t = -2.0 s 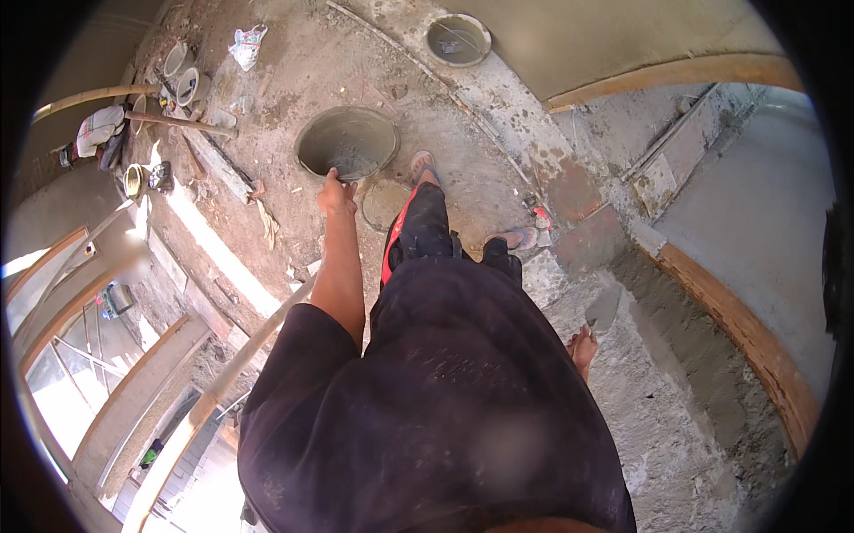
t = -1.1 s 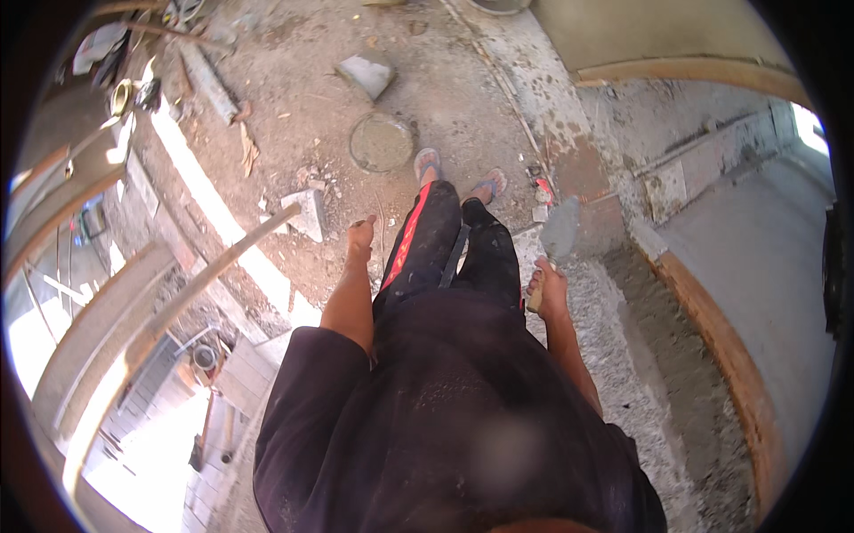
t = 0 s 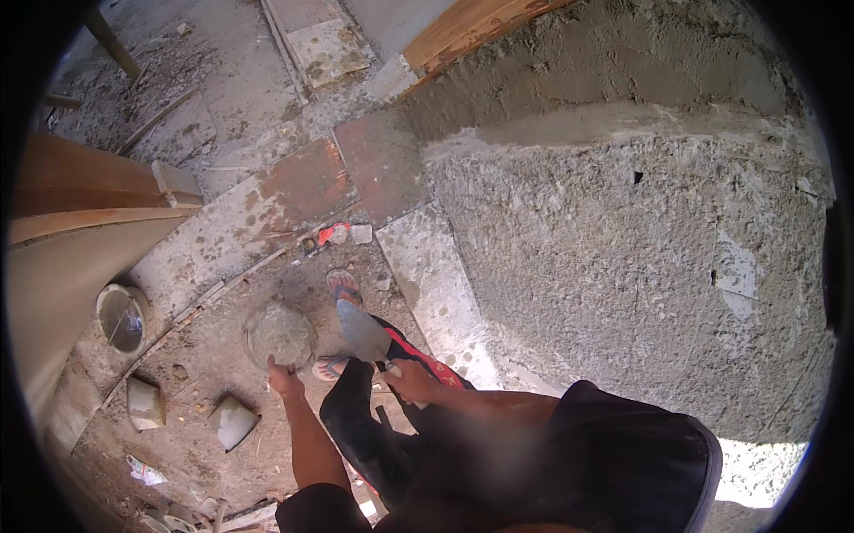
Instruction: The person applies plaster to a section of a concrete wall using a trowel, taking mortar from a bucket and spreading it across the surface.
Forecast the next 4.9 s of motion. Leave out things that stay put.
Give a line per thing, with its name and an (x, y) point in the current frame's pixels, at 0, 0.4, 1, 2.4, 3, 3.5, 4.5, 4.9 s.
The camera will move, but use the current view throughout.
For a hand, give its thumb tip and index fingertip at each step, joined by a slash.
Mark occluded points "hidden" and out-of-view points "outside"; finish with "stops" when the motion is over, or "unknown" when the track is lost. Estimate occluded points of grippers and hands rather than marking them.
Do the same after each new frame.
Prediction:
steel pointed trowel: (364, 334) (381, 310) (341, 206) (307, 170) (312, 168) (295, 209) (311, 154) (710, 33)
bucket full of mortar: (280, 338) (277, 204) (279, 196) stops
left hand: (273, 355)/(273, 355) (273, 227)/(276, 238) (243, 298)/(235, 296) (268, 374)/(256, 365) (266, 366)/(255, 358) (270, 364)/(259, 354) (244, 324)/(229, 319) (179, 370)/(177, 371)
right hand: (383, 372)/(391, 363) (388, 345)/(384, 352) (369, 223)/(377, 217) (325, 195)/(326, 198) (330, 193)/(338, 190) (307, 227)/(317, 224) (408, 225)/(415, 197) (748, 106)/(737, 128)

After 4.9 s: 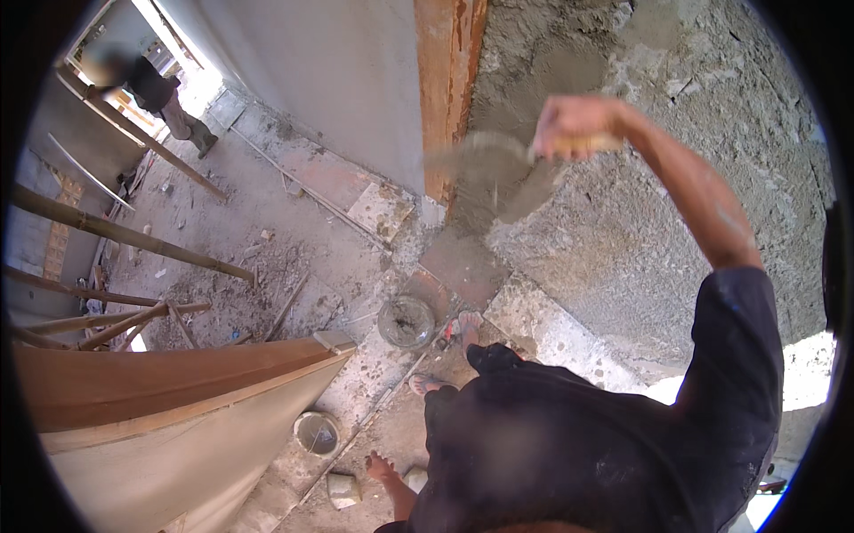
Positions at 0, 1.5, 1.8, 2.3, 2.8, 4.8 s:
steel pointed trowel: (487, 152) (513, 131) (502, 75) (582, 86) (490, 119) (571, 55)
left hand: (372, 449)/(370, 451) (109, 404)/(112, 457) (115, 405)/(119, 462) (115, 398)/(117, 459) (114, 396)/(111, 457) unknown
right hand: (538, 163)/(552, 173) (534, 164)/(537, 165) (534, 86)/(536, 87) (569, 135)/(577, 137) (483, 150)/(492, 156) (605, 108)/(620, 109)

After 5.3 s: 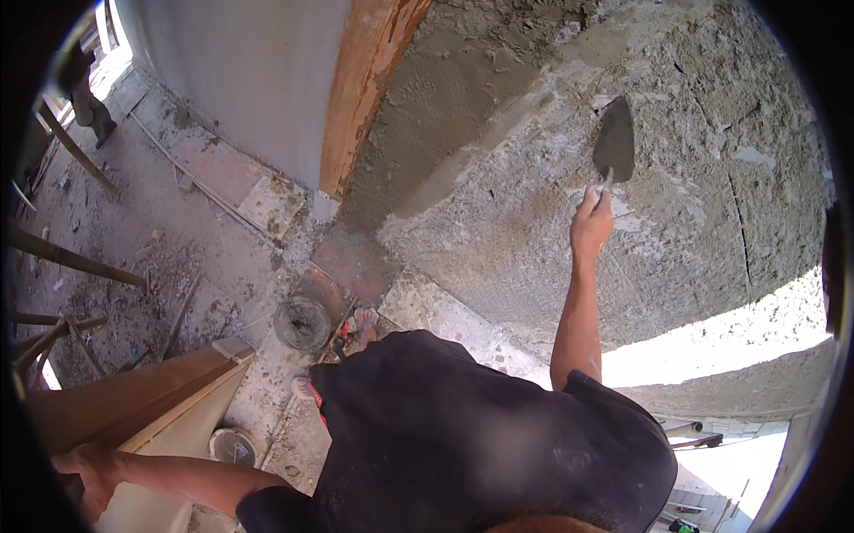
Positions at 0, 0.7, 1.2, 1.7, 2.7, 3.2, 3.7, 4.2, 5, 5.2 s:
steel pointed trowel: (614, 145) (548, 148) (542, 129) (515, 83) (559, 114) (454, 168) (555, 118) (410, 153) (381, 175) (375, 192)
right hand: (589, 189)/(592, 193) (545, 198)/(553, 198) (529, 186)/(536, 190) (512, 134)/(505, 147) (552, 161)/(557, 164) (469, 199)/(480, 203) (542, 165)/(542, 171) (418, 185)/(425, 187) (388, 205)/(397, 202) (380, 218)/(386, 214)

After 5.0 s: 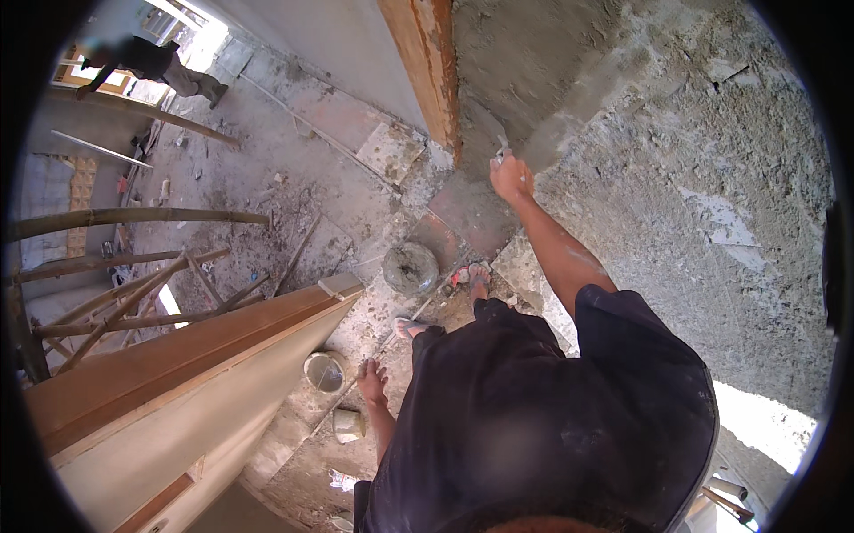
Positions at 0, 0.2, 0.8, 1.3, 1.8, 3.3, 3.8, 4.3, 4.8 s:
steel pointed trowel: (486, 131) (482, 147) (514, 76) (462, 233) (423, 268) (426, 275) (322, 323) outside (556, 98)
left hand: (370, 359)/(367, 357) (378, 372)/(377, 371) (404, 363)/(406, 362) (404, 305)/(398, 311) (400, 286)/(389, 296) (385, 336)/(383, 338) (376, 348)/(376, 348) (388, 359)/(390, 364) (291, 36)/(259, 13)
right hand: (493, 164)/(505, 161) (486, 176)/(495, 172) (517, 113)/(525, 114) (490, 257)/(495, 247) (441, 267)/(440, 264) (444, 280)/(447, 273) (378, 317)/(385, 293) (592, 1)/(626, 36) (528, 151)/(526, 158)

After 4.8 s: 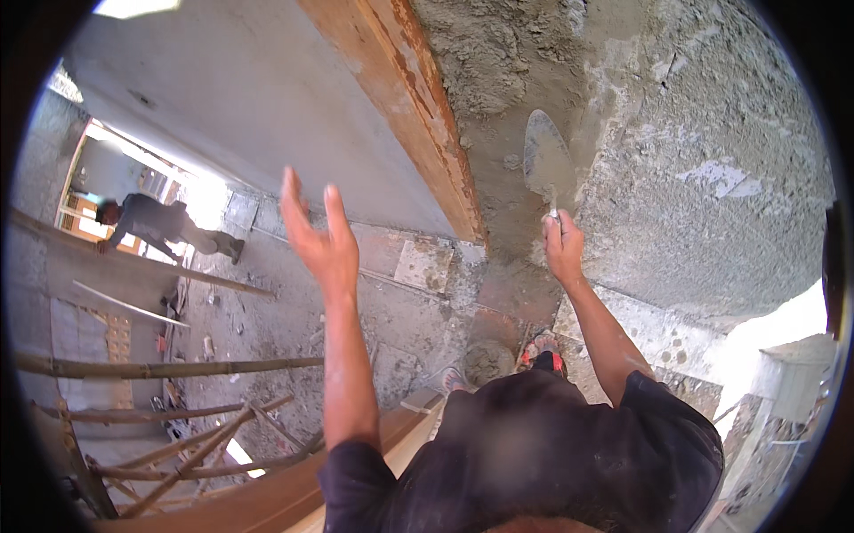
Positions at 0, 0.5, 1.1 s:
steel pointed trowel: (547, 163) (477, 130) (549, 86)
left hand: (330, 188)/(290, 171) outside outside
right hand: (547, 217)/(548, 224) (477, 169)/(486, 172) (578, 138)/(597, 145)

